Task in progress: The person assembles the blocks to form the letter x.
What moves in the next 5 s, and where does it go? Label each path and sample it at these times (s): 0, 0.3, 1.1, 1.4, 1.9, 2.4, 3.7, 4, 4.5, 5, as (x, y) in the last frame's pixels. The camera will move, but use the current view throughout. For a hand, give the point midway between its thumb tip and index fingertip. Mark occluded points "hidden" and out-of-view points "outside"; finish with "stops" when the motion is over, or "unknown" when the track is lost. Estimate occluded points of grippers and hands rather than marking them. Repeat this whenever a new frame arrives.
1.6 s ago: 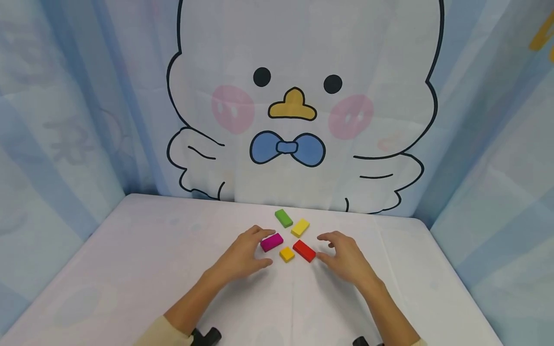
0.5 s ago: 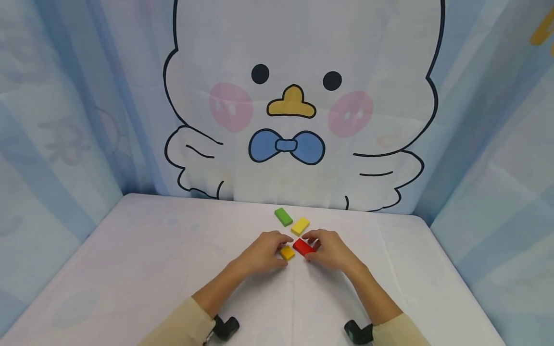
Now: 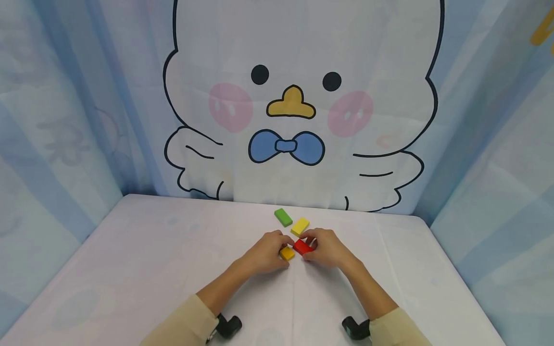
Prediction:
small square yellow block: (287, 253) (288, 254) (287, 262) (285, 268) stops
red rectangular block: (303, 248) (303, 248) (303, 248) (302, 249) (303, 248) (305, 250) (307, 271) (304, 275) (301, 283) (302, 285)
left hand: (293, 255) (292, 255) (292, 265) (290, 271) (290, 273) (289, 273) (279, 290) unknown
right hand: (302, 247) (302, 247) (302, 247) (301, 247) (302, 247) (305, 248) (307, 269) (303, 273) (299, 281) (303, 286)

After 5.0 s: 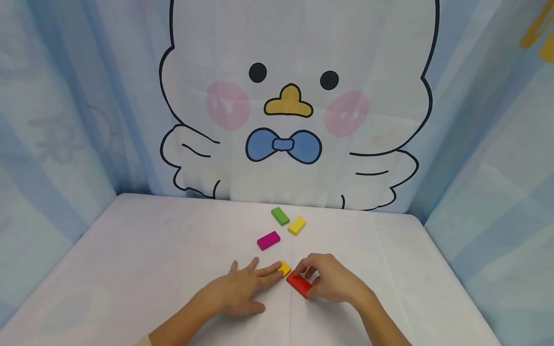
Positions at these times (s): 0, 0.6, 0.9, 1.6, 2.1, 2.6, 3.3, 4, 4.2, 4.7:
right hand: (301, 284) (299, 285) (297, 285) (297, 284) (297, 283) (298, 281) (299, 277) (293, 276) stops

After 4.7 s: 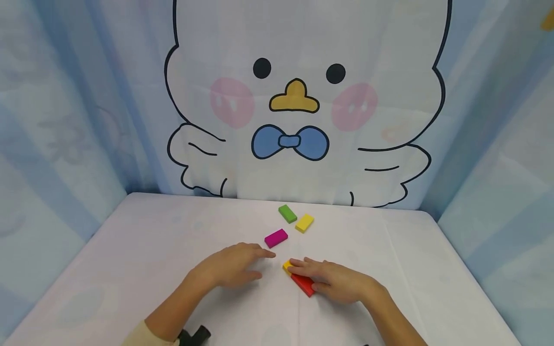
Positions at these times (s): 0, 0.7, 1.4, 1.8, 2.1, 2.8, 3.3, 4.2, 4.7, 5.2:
magenta rectangular block: (276, 238) (276, 238) (276, 238) (277, 239) (278, 239) (277, 240) (273, 245) (268, 259) (267, 269) (267, 274)
left hand: (271, 268) (274, 242) (283, 241) (282, 242) (281, 242) (281, 242) (278, 247) (273, 262) (272, 272) (273, 276)

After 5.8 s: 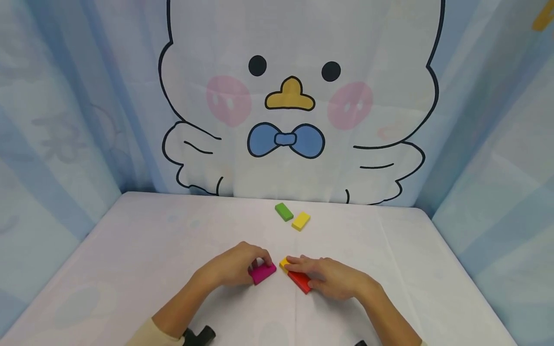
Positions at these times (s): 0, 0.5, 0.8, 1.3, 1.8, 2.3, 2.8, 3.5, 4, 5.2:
magenta rectangular block: (263, 274) (268, 276) (271, 277) (273, 278) stops
left hand: (267, 275) (271, 275) (273, 278) (276, 277) (276, 278) (276, 278) (270, 272) (283, 274) (285, 278) unknown
right hand: (298, 275) (298, 274) (297, 273) (298, 273) (298, 274) (297, 274) (297, 274) (307, 264) (308, 263) (311, 234)

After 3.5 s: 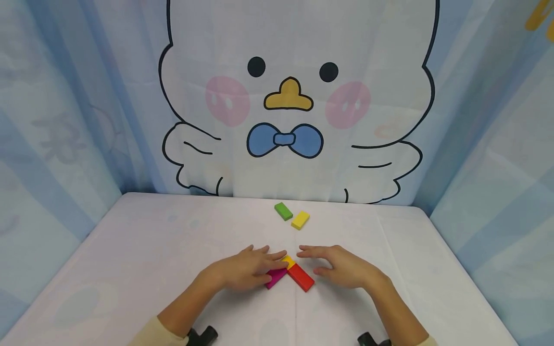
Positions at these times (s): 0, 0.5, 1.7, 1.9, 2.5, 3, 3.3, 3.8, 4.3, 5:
right hand: (306, 262) (308, 262) (310, 233) (310, 229) (303, 220) (299, 220) (299, 221) stops

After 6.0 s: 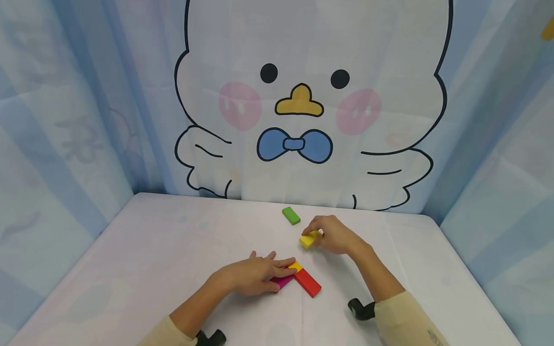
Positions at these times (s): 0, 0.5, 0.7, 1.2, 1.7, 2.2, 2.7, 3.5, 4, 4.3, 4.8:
yellow rectangular block: (310, 239) (311, 244) (311, 246) (310, 252) (308, 254) stops
right hand: (309, 238) (310, 244) (310, 246) (307, 252) stops

